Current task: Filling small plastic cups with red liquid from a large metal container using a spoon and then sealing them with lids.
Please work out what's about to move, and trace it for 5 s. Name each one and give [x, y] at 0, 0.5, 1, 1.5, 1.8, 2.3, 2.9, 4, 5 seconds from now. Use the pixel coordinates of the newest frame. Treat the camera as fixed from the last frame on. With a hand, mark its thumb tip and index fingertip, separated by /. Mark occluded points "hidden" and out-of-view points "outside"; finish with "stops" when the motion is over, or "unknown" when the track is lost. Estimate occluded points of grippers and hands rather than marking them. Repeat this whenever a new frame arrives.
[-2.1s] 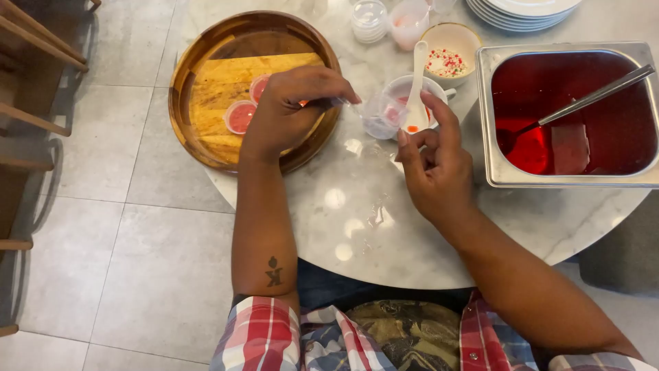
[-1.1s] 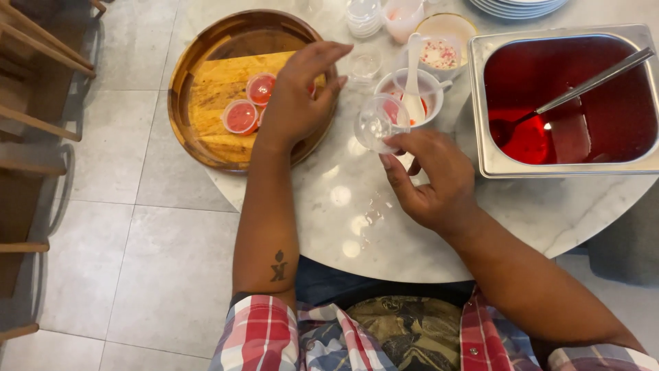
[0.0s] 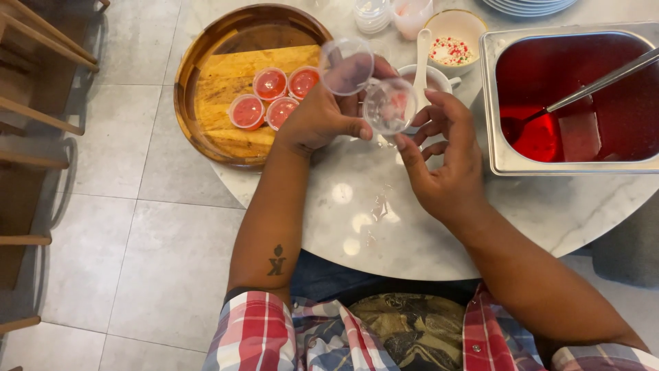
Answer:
clear plastic cup with hinged lid: [389, 106] [398, 92] [399, 92] [400, 93] [399, 88] [423, 118] [430, 120] [460, 132] [458, 79]
long metal spoon: [582, 94] [582, 94] [582, 94] [582, 94] [582, 94] [582, 94] [599, 82] hidden [646, 78]
left hand: [370, 137]/[391, 77] [393, 121]/[368, 88] [389, 113]/[364, 91] [391, 112]/[362, 91] [387, 106]/[363, 81] [413, 139]/[386, 106] [414, 146]/[394, 109] [432, 168]/[435, 103] [439, 102]/[419, 78]
right hand: [400, 139]/[430, 97] [388, 144]/[427, 84] [390, 144]/[427, 84] [391, 146]/[429, 84] [392, 154]/[434, 90] [625, 120]/[641, 91] [649, 71]/[614, 59] outside outside

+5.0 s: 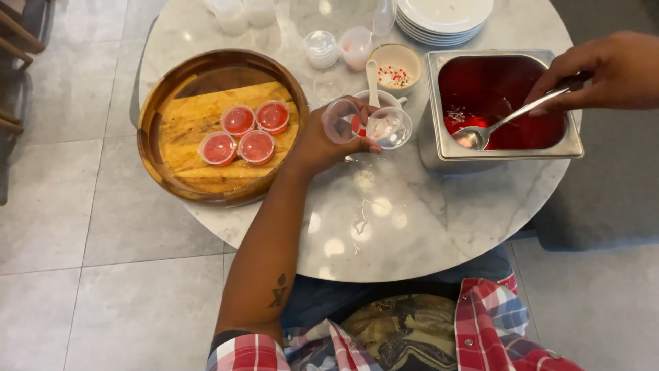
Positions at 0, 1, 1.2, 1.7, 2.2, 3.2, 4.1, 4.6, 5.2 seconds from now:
long metal spoon: [520, 111] [516, 90] [510, 86] [487, 83] [454, 89] [446, 109] [547, 69] [509, 80] [490, 93]
right hand: [549, 112]/[532, 102] [548, 93]/[545, 76] [543, 85]/[541, 70] [521, 80]/[519, 65] [480, 85]/[478, 72] [503, 103]/[489, 92] [577, 67]/[580, 50] [541, 69]/[523, 63] [531, 89]/[501, 77]

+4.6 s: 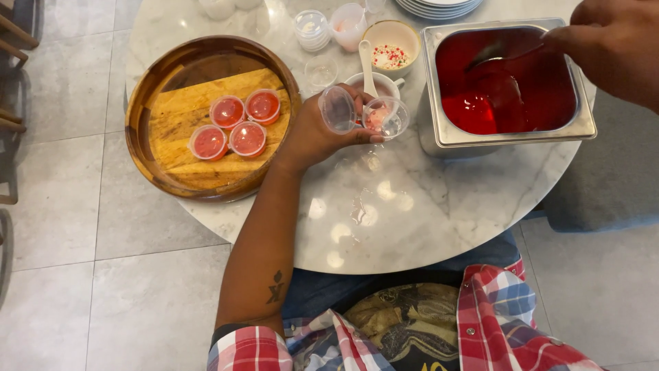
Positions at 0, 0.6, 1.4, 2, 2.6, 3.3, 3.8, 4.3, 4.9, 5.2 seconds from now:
long metal spoon: [527, 52] [504, 67] [498, 96] [513, 90] [519, 81] hidden hidden [485, 62] [463, 66] [461, 67]
right hand: [562, 38]/[542, 32] [548, 62]/[516, 49] [519, 96]/[498, 84] [541, 82]/[526, 73] [550, 72]/[542, 62] unknown

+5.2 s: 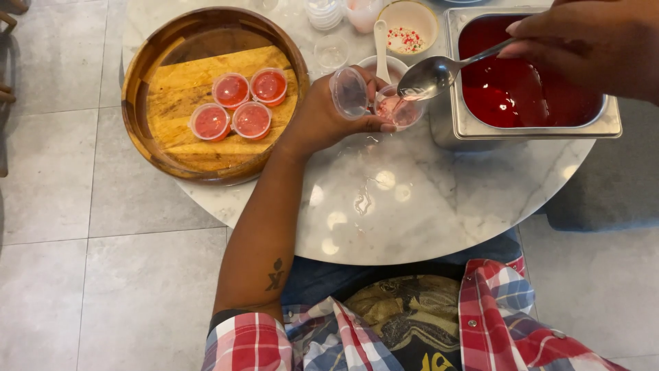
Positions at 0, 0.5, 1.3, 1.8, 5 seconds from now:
long metal spoon: [481, 57] [484, 61] [572, 32] [533, 53] [493, 53]
right hand: [517, 59]/[512, 33] [532, 73]/[532, 34] [605, 32]/[613, 34] [563, 47]/[565, 32] [519, 43]/[519, 37]

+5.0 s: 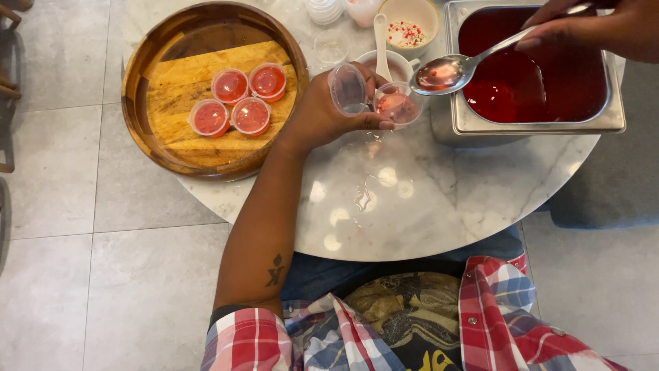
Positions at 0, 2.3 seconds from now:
long metal spoon: [497, 47] [567, 29]
right hand: [525, 36]/[524, 30] [590, 15]/[578, 24]

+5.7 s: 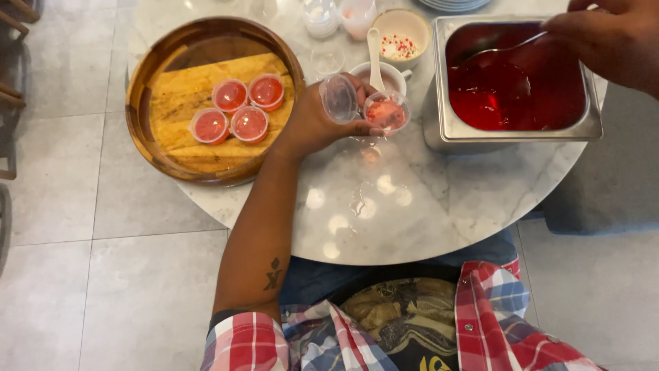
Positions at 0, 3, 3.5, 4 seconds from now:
long metal spoon: [520, 44] hidden hidden [531, 58]

